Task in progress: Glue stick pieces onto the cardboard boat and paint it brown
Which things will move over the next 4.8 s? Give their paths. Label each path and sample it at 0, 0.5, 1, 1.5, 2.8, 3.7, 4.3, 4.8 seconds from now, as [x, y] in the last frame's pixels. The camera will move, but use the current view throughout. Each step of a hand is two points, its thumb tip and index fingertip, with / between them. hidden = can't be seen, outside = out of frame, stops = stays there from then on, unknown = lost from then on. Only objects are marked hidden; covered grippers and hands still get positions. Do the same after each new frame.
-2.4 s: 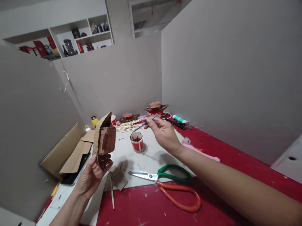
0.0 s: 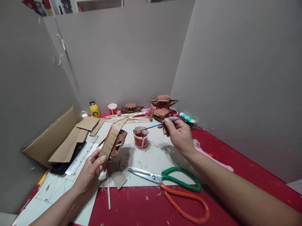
thin blue paintbrush: [161, 124] [157, 128] [160, 126] [161, 125] [163, 126] [160, 132] [156, 129] [174, 123]
left hand: [106, 155]/[108, 150] [107, 155]/[107, 150] [105, 155]/[106, 151] [106, 156]/[107, 151] [107, 155]/[108, 149] [108, 153]/[106, 148] [105, 149]/[104, 147] [109, 149]/[107, 145]
right hand: [163, 118]/[163, 123] [158, 123]/[156, 127] [163, 120]/[161, 125] [164, 120]/[161, 124] [167, 122]/[162, 125] [161, 128]/[157, 130] [158, 125]/[155, 128] [176, 125]/[170, 123]

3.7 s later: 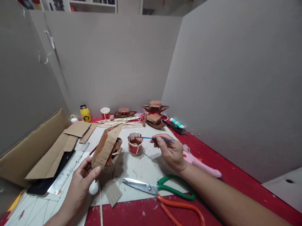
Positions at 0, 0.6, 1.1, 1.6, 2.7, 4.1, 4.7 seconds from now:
partly painted cardboard boat: [108, 149] [104, 144] [108, 143] [117, 151] stops
thin blue paintbrush: [156, 139] [152, 136] [170, 130] [174, 142] [171, 143] [165, 157] [169, 144]
left hand: [100, 164]/[98, 157] [97, 160]/[95, 156] [102, 159]/[99, 154] [109, 171]/[103, 159] [109, 171]/[103, 160] [107, 170]/[104, 160] [108, 169]/[105, 160]
right hand: [157, 136]/[152, 137] [154, 133]/[150, 135] [173, 133]/[166, 131] [181, 145]/[174, 139] [177, 145]/[169, 141] [171, 161]/[166, 154] [171, 150]/[169, 141]

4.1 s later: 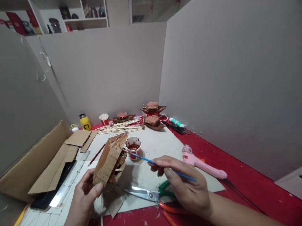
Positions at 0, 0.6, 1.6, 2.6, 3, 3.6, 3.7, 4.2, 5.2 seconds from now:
thin blue paintbrush: [157, 164] [161, 150] [159, 161] [156, 166] [163, 160] [160, 163] [160, 157] [159, 157] [155, 167]
left hand: [103, 180]/[102, 170] [104, 180]/[103, 170] [105, 183]/[101, 171] [104, 182]/[98, 171] [105, 184]/[98, 170] [104, 183]/[97, 171] [104, 183]/[97, 171] [103, 185]/[95, 171] [101, 185]/[94, 170]
right hand: [163, 168]/[156, 161] [165, 156]/[160, 147] [166, 167]/[158, 161] [163, 175]/[151, 167] [167, 166]/[159, 157] [164, 166]/[157, 159] [165, 162]/[157, 155] [163, 159]/[155, 154] [160, 173]/[152, 166]

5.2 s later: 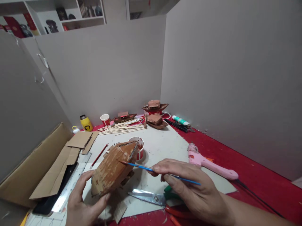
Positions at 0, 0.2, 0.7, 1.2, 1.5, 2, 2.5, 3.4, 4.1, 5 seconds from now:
partly painted cardboard boat: [115, 168] [110, 163] [112, 162] [112, 163] [112, 164] [112, 163] [111, 165] [105, 158] [105, 158] [110, 163]
thin blue paintbrush: [159, 172] [166, 170] [160, 175] [164, 166] [164, 157] [166, 154] [166, 153] [145, 144] [147, 143] [161, 154]
left hand: [103, 189]/[95, 174] [101, 184]/[94, 172] [103, 183]/[101, 174] [102, 184]/[101, 175] [101, 184]/[101, 174] [99, 183]/[102, 173] [98, 184]/[102, 172] [94, 179]/[95, 172] [95, 177]/[96, 172] [99, 180]/[101, 171]
right hand: [165, 179]/[156, 172] [172, 174]/[161, 167] [169, 181]/[158, 173] [170, 169]/[160, 162] [171, 162]/[161, 157] [171, 156]/[162, 152] [170, 152]/[162, 150] [143, 142]/[143, 147] [148, 142]/[147, 144] [164, 155]/[157, 152]

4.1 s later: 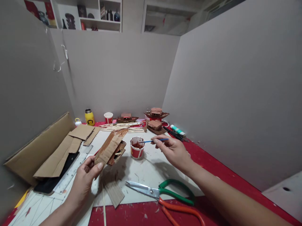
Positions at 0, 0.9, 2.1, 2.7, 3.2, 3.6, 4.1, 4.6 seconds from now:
partly painted cardboard boat: [111, 148] [116, 153] [118, 155] stops
thin blue paintbrush: [152, 141] [167, 148] [162, 157] [159, 158] [160, 159] [158, 165] [151, 177] [158, 167]
left hand: [103, 162]/[101, 159] [106, 165]/[106, 160] [109, 168]/[107, 163] [109, 168]/[107, 163] [108, 169]/[106, 164] stops
right hand: [154, 139]/[152, 142] [170, 149]/[164, 146] [167, 161]/[160, 155] [163, 163]/[158, 158] [163, 165]/[158, 160] [162, 171]/[155, 166] [160, 181]/[150, 177] [162, 175]/[153, 170]

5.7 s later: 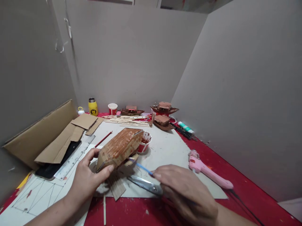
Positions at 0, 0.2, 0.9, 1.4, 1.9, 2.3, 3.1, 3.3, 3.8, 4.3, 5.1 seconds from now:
partly painted cardboard boat: [120, 148] [119, 149] [119, 147] [120, 147] [121, 148] [120, 148] [120, 149] [119, 147] [120, 147] [121, 148] [112, 140]
thin blue paintbrush: [157, 176] [168, 164] [157, 177] [167, 168] [158, 181] [151, 183] [163, 172] [170, 166] [169, 171] [167, 182] [170, 175]
left hand: [111, 164]/[104, 156] [111, 164]/[104, 155] [110, 161]/[105, 156] [111, 162]/[106, 156] [111, 163]/[107, 157] [111, 163]/[107, 157] [110, 162]/[106, 157] [109, 162]/[105, 157] [111, 162]/[106, 158] [111, 165]/[106, 157] [103, 156]/[99, 151]
right hand: [166, 185]/[154, 179] [172, 172]/[164, 167] [168, 183]/[156, 178] [170, 176]/[161, 172] [167, 186]/[155, 181] [163, 190]/[150, 183] [171, 173]/[162, 169] [173, 172]/[166, 168] [171, 175]/[166, 173] [171, 186]/[164, 184] [174, 182]/[171, 180]

